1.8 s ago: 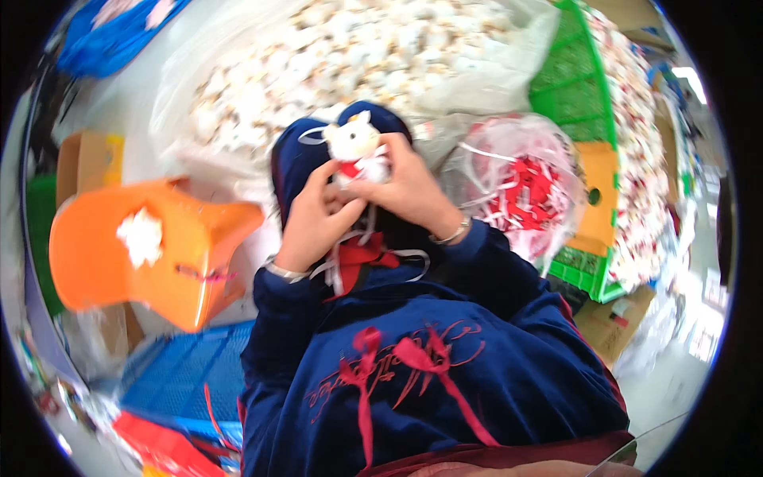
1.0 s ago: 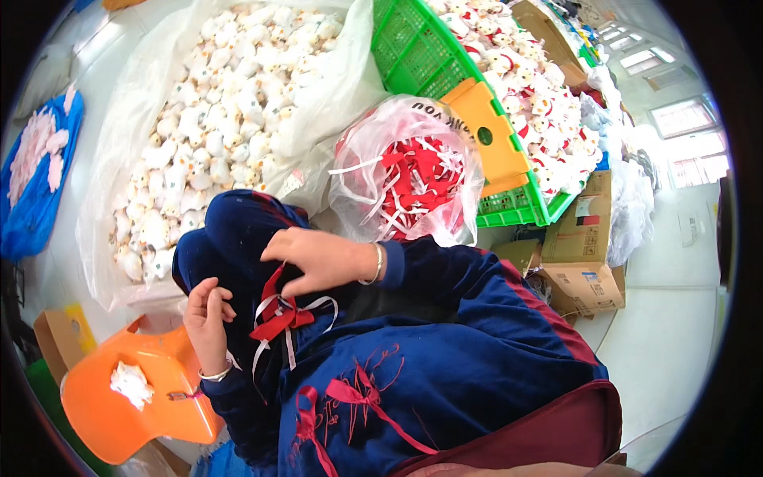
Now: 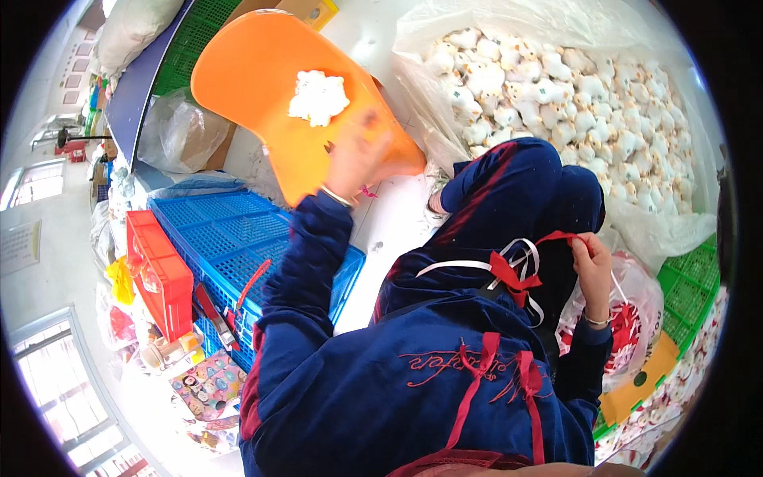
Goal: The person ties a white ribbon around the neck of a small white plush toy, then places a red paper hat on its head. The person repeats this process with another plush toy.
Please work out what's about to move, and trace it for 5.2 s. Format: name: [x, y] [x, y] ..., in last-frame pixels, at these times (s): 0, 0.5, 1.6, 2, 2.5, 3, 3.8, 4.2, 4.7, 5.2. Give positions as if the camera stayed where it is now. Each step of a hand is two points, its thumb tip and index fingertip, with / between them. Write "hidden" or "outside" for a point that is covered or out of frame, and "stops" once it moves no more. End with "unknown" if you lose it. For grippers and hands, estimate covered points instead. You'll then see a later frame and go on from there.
red cloth triangle with white ribbons: [557, 236] [554, 228] [597, 210] [591, 208] [593, 211] [573, 173] [533, 170] [526, 169] [495, 114] [489, 138]
white plush toy: [318, 98] [329, 97] [524, 257] [524, 257] [524, 257] [524, 257] [524, 257] [524, 257] [525, 249] [534, 244]
left hand: [391, 137]/[380, 113] [345, 107]/[320, 84] outside outside [577, 281]/[567, 292] [571, 162]/[585, 177] [531, 162]/[546, 169] [526, 158]/[541, 163] [499, 134]/[514, 129] [487, 131]/[493, 133]
right hand: [575, 239]/[570, 245] [575, 228]/[570, 237] [628, 209]/[601, 225] [622, 209]/[589, 222] [614, 218]/[592, 227] [647, 327]/[646, 315] unknown

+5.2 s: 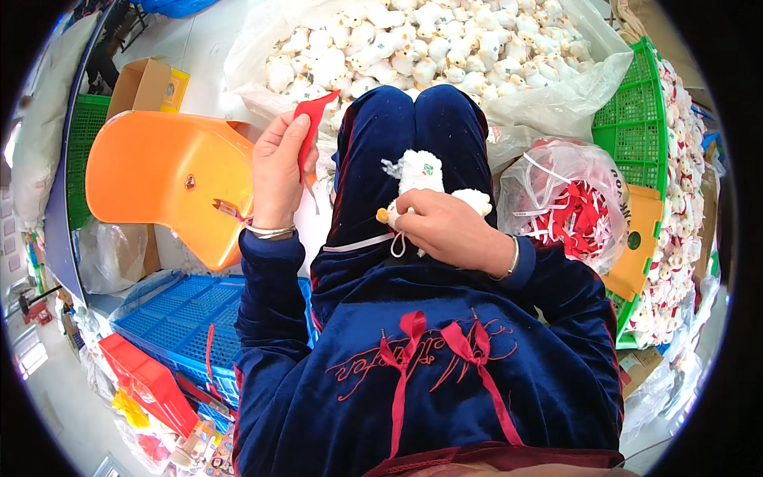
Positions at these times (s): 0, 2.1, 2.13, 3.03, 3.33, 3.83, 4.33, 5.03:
red cloth triangle with white ribbons: [310, 119] [343, 112] [343, 112] hidden hidden hidden [337, 130] [336, 133]
white plush toy: [416, 185] [379, 130] [379, 130] [384, 135] [382, 136] [366, 134] [391, 126] [404, 117]
left hand: [301, 115]/[309, 113] [364, 144]/[379, 117] [364, 144]/[379, 118] [361, 142]/[389, 129] [359, 142]/[391, 126] [331, 142]/[372, 120] [334, 122]/[354, 121] [347, 138]/[355, 129]
right hand: [410, 233]/[400, 224] [396, 183]/[398, 176] [398, 182]/[398, 175] [391, 176]/[393, 175] [386, 178]/[387, 177] [416, 124]/[413, 96] [392, 134]/[408, 71] [416, 109]/[433, 68]

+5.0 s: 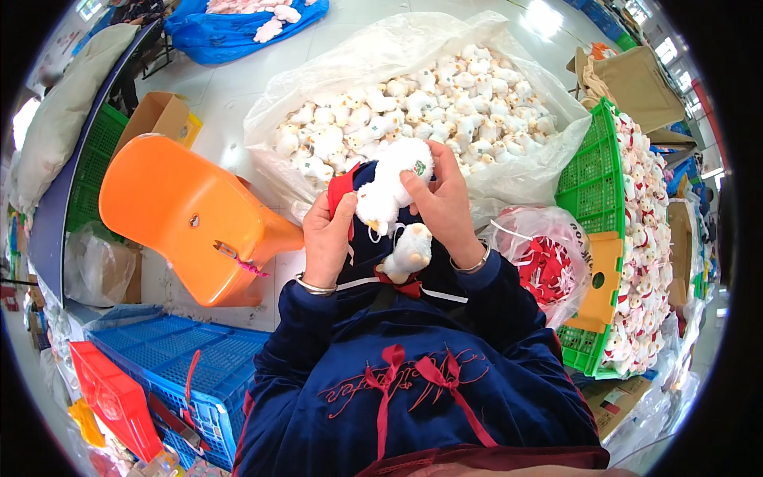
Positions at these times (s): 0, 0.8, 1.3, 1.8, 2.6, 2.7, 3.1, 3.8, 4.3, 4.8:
red cloth triangle with white ribbons: [341, 191] [337, 191] [336, 190] [331, 187] [312, 192] [309, 193] [312, 196] [323, 196] [334, 202] [312, 203]
white plush toy: [393, 182] [391, 183] [389, 182] [383, 178] [363, 175] [363, 176] [360, 178] [379, 187] [384, 213] [361, 203]
left hand: [350, 195]/[356, 190] [344, 192]/[353, 189] [343, 191]/[352, 185] [336, 188]/[343, 179] [319, 194]/[328, 179] [317, 195]/[327, 180] [322, 203]/[328, 186] [332, 213]/[332, 191] [346, 222]/[343, 204] [326, 216]/[325, 199]
right hand: [403, 174]/[417, 146] [425, 162]/[414, 147] [413, 167]/[414, 147] [401, 177]/[410, 140] [392, 176]/[393, 134] [390, 177]/[390, 145] [387, 178]/[391, 164] [459, 135]/[447, 136] [393, 192]/[397, 180] [376, 204]/[368, 197]

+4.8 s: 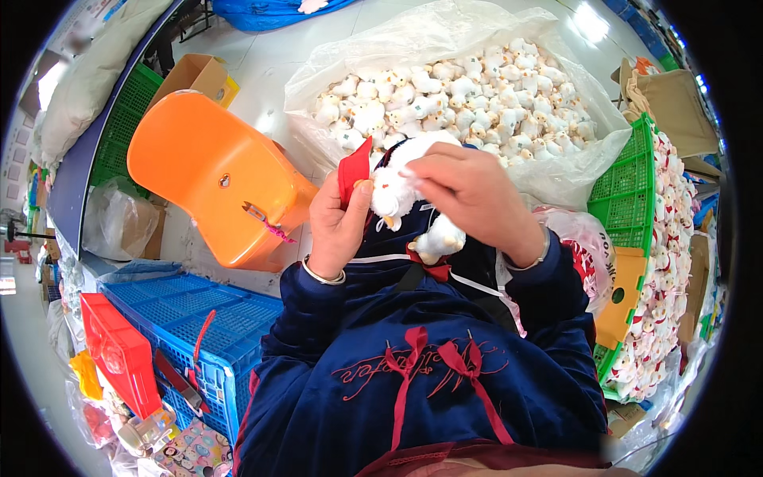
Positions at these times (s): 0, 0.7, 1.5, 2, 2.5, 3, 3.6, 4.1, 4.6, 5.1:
red cloth triangle with white ribbons: [354, 171] [352, 170] [252, 187] [249, 193] [264, 168] [273, 171] [290, 171] [289, 176] [243, 187] [253, 186]
white plush toy: [405, 175] [396, 174] [306, 153] [307, 168] [328, 146] [338, 150] [347, 180] [343, 185] [304, 170] [297, 166]
left hand: [367, 185]/[367, 168] [366, 185]/[365, 171] [260, 186]/[265, 173] [260, 204]/[265, 191] [287, 179]/[276, 147] [307, 181]/[298, 140] [319, 182]/[321, 148] [315, 187]/[318, 156] [258, 185]/[271, 190] [264, 178]/[284, 178]
right hand: [421, 179]/[414, 170] [394, 182]/[411, 185] [347, 269]/[333, 239] [353, 153]/[349, 123] [333, 158]/[353, 121] [347, 157]/[360, 129] [342, 156]/[345, 154] [335, 162]/[331, 154] [360, 137]/[356, 132] [331, 145]/[312, 136]

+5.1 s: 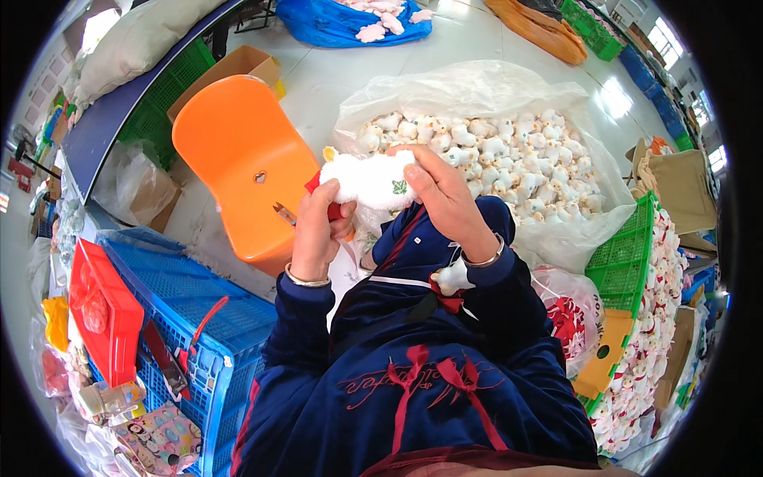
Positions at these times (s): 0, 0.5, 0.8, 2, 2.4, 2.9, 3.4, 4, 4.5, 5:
red cloth triangle with white ribbons: [316, 185] [316, 182] [313, 185] [318, 183] [315, 192] [313, 201] [310, 210] [308, 212] [294, 217] [272, 223]
white plush toy: [367, 179] [376, 182] [373, 183] [376, 183] [359, 170] [333, 175] [332, 168] [326, 174] [309, 180] [282, 186]
left hand: [330, 180]/[346, 186] [353, 187]/[350, 172] [351, 191]/[347, 175] [355, 192]/[353, 180] [335, 172]/[345, 182] [303, 177]/[318, 185] [298, 173]/[311, 180] [296, 178]/[310, 181] [278, 185]/[295, 185] [253, 195]/[269, 195]
right hand: [408, 168]/[390, 156] [404, 180]/[397, 157] [412, 194]/[395, 158] [427, 154]/[411, 166] [375, 243]/[381, 239] [531, 171]/[526, 164] [553, 231]/[546, 229] [439, 246]/[440, 246] [418, 244]/[421, 242] [404, 222]/[396, 227]

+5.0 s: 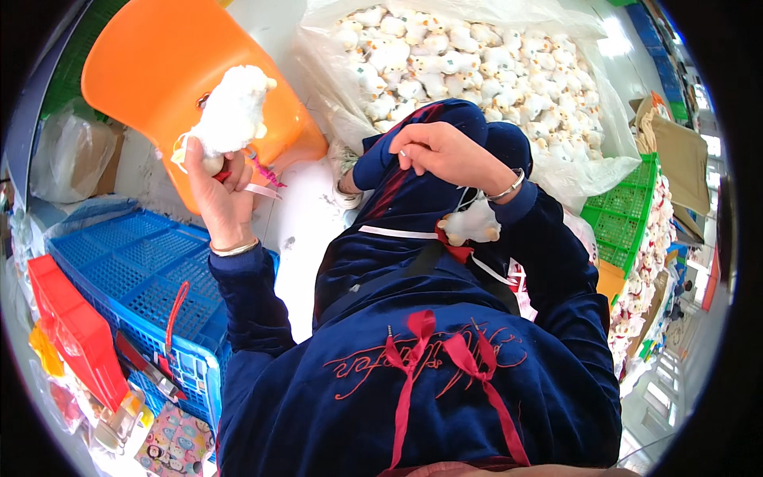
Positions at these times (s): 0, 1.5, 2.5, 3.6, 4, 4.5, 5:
red cloth triangle with white ribbons: [222, 174] [197, 204] [204, 203] [202, 206] [201, 206] [201, 209] hidden
white plush toy: [229, 117] [195, 152] [201, 148] stops
left hand: [189, 141]/[212, 134] [163, 179]/[187, 168] [170, 174]/[189, 164] [163, 179]/[188, 162] [162, 180]/[189, 161] [162, 181]/[187, 164] [169, 179]/[193, 168]
right hand: [406, 153]/[395, 158] [292, 224]/[300, 216] [309, 199]/[300, 194] [318, 195]/[315, 204] [319, 191]/[321, 206] [326, 209]/[325, 209] [325, 203]/[332, 201]

